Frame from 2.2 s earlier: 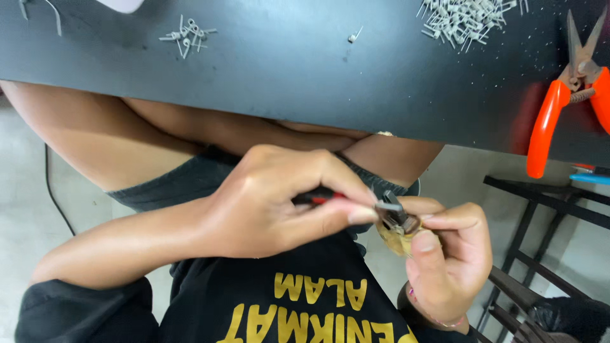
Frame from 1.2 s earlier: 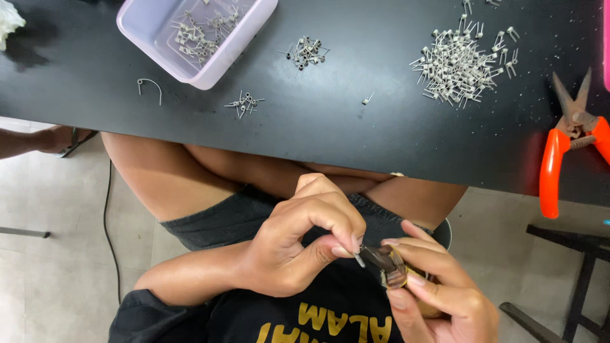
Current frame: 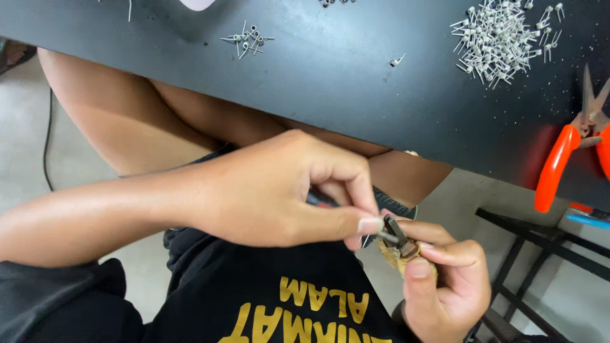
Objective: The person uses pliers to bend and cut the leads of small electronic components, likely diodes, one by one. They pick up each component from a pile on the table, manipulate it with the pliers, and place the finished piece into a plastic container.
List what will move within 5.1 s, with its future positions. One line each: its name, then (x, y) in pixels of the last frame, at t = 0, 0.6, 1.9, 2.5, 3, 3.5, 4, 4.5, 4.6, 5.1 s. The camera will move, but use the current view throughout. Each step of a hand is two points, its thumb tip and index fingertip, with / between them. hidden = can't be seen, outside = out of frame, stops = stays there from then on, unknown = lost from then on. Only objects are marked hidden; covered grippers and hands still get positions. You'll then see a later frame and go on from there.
pliers with yellow wrapped handles: (405, 250) (391, 243) (397, 237) (406, 254) (404, 323) (398, 332) (407, 326) (424, 322) (433, 305) (429, 287)
red and black screwdriver: (329, 206) (333, 181) (342, 188) (316, 206) (326, 233) (336, 219) (348, 220) (354, 212) (357, 212) (366, 211)
small wire coil with two leads: (374, 234) (388, 198) (403, 192) (374, 245) (347, 293) (363, 271) (379, 270) (387, 268) (390, 266) (399, 257)
left hand: (374, 225)/(365, 232) (381, 192)/(376, 201) (394, 191)/(385, 195) (370, 236)/(376, 226) (346, 285)/(353, 270) (340, 272)/(341, 248) (372, 267)/(387, 259) (383, 255)/(391, 258) (383, 254)/(395, 260) (391, 256)/(415, 254)
right hand: (419, 265)/(427, 257) (402, 258)/(419, 251) (408, 257)/(427, 248) (418, 266)/(427, 252) (358, 312)/(407, 305) (366, 290)/(407, 327) (375, 276)/(418, 321) (404, 317)/(452, 330) (410, 298)/(445, 288) (386, 272)/(425, 265)

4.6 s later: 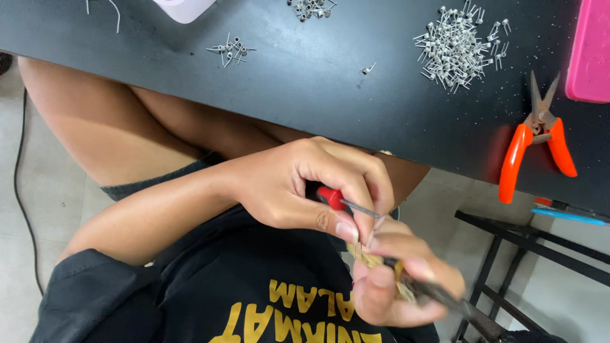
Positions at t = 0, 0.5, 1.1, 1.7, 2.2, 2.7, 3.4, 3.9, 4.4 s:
pliers with yellow wrapped handles: (405, 280) (402, 266) (401, 263) (394, 264) (391, 259) (367, 210) (374, 210) stops
red and black screwdriver: (332, 196) (340, 195) (338, 198) (332, 196) (325, 199) (328, 183) (384, 138) (450, 124) (439, 126)
orange-handled snips: (539, 132) (539, 132) (539, 132) (539, 132) (539, 132) (539, 132) (561, 133) (459, 173) (447, 176)
small wire coil with two leads: (362, 242) (371, 235) hidden hidden (362, 240) (398, 208) (449, 162) (517, 135) (506, 136)
left hand: (356, 231)/(368, 238) (363, 232)/(386, 233) (360, 236)/(369, 239) (357, 234)/(356, 238) (354, 236)/(367, 233) (371, 206)/(376, 206) (440, 147)/(439, 149) (515, 121)/(499, 131) (503, 120)/(479, 138)
right hand: (385, 277)/(416, 265) (364, 257)/(398, 247) (385, 268)/(403, 247) (347, 247)/(387, 244) (368, 300)/(391, 239) (352, 205)/(379, 180) (540, 136)/(604, 113) (458, 213)/(497, 175) (445, 213)/(475, 177)

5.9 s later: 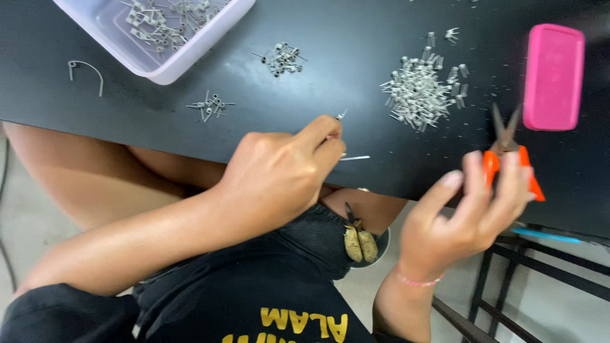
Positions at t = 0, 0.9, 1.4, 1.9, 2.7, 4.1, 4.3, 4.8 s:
red and black screwdriver: (345, 159) (289, 229) hidden hidden hidden (305, 222) (309, 229) (306, 224)
small wire coil with two leads: (340, 116) (340, 116) (340, 116) (340, 116) (340, 116) (359, 223) (365, 229) (352, 228)
left hand: (311, 155)/(322, 155) (301, 241)/(304, 240) (290, 204)/(272, 219) (281, 204)/(268, 208) (292, 195)/(279, 206) (313, 227)/(326, 216) (324, 231)/(334, 227) (341, 228)/(338, 222)
right hand: (463, 176)/(470, 156) (351, 192)/(343, 179) (351, 187)/(339, 179) (350, 164)/(340, 161) (397, 112)/(415, 99) (365, 224)/(358, 214) (367, 228)/(362, 223) (368, 232)/(354, 221)

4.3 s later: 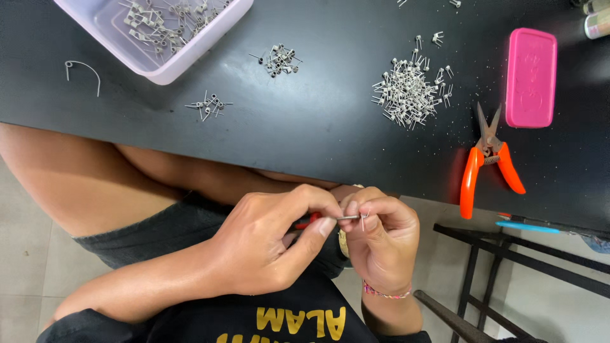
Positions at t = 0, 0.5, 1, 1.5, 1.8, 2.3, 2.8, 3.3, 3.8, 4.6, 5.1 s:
pliers with yellow wrapped handles: (343, 243) (345, 241) (348, 239) (378, 245) (371, 240) (366, 240) (359, 242) (362, 243) (361, 238) (361, 241) (362, 245)
red and black screwdriver: (313, 219) (309, 214) (351, 195) (358, 192) (357, 192) (354, 187) (339, 181) (342, 195) (342, 190) (346, 198) (345, 196)
small wire coil with two leads: (363, 219) (351, 219) (351, 197) (359, 194) (357, 193) (353, 188) (340, 183) (345, 195) (345, 191) (352, 199) (350, 197)
left hand: (327, 220)/(336, 217) (343, 217)/(339, 212) (345, 189)/(345, 205) (352, 191)/(358, 201) (350, 194)/(354, 190) (346, 191)/(353, 192) (326, 187)/(334, 169) (331, 200)/(343, 197) (330, 197)/(342, 192) (336, 198)/(340, 207) (334, 200)/(345, 201)
right hand: (366, 218)/(360, 214) (366, 223)/(353, 213) (336, 237)/(353, 217) (390, 254)/(395, 238) (381, 245)/(390, 242) (369, 246)/(382, 245) (362, 252)/(374, 249) (372, 252)/(381, 242) (360, 247)/(374, 246) (377, 248)/(384, 239) (374, 252)/(378, 242)

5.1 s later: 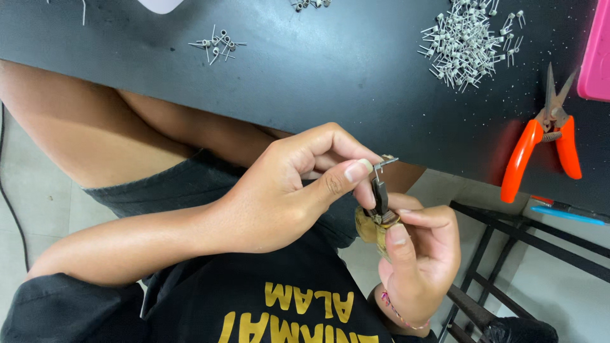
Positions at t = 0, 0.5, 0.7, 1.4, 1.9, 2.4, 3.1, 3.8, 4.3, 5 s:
pliers with yellow wrapped handles: (383, 221) (388, 221) (391, 222) (389, 226) (391, 226) (389, 227) (391, 226) (396, 225) (394, 219) (389, 217)
red and black screwdriver: (376, 167) (377, 167) (384, 159) (388, 159) (381, 158) (337, 196) (355, 184) (346, 179) (341, 175) (341, 184)
small wire coil with two leads: (378, 168) (383, 167) (382, 160) (383, 161) (374, 161) (372, 184) (374, 182) (382, 179) (383, 174) (374, 171)
left hand: (363, 170)/(374, 172) (365, 167)/(382, 167) (376, 160)/(374, 154) (378, 164)/(381, 147) (341, 145)/(372, 149) (355, 177)/(381, 185) (353, 170)/(379, 188) (375, 195)/(388, 162) (368, 186)/(367, 155) (354, 169)/(378, 176)
right hand: (398, 231)/(403, 221) (386, 232)/(412, 229) (388, 229)/(405, 231) (387, 238)/(403, 238) (387, 233)/(403, 239) (389, 237)/(406, 234) (390, 233)/(407, 234) (393, 235)/(410, 233) (394, 227)/(410, 227) (389, 226)/(402, 226)

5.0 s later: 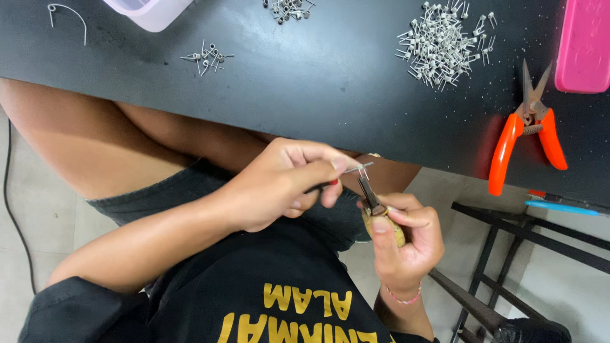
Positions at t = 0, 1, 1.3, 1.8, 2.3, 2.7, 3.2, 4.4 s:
pliers with yellow wrapped handles: (378, 212) (384, 223) (386, 226) (385, 231) (389, 239) (392, 258) (376, 252) (372, 241)
red and black screwdriver: (330, 182) (323, 174) (323, 174) (323, 182) (325, 202) (361, 245) (352, 235) (292, 219)
small wire coil with two leads: (361, 169) (370, 174) (373, 179) (370, 178) (374, 216) (360, 245) (352, 230) (334, 246)
left hand: (341, 167)/(365, 173) (363, 174)/(362, 161) (365, 175)/(363, 174) (358, 172)/(362, 175) (366, 225)/(370, 207) (349, 234)/(350, 234) (342, 224)/(338, 224) (336, 237)/(331, 244)
right hand: (379, 221)/(392, 221) (382, 229)/(398, 232) (386, 233)/(401, 236) (391, 237)/(402, 237) (408, 248)/(412, 238) (403, 268)/(406, 253) (382, 267)/(390, 261) (380, 253)/(387, 243)

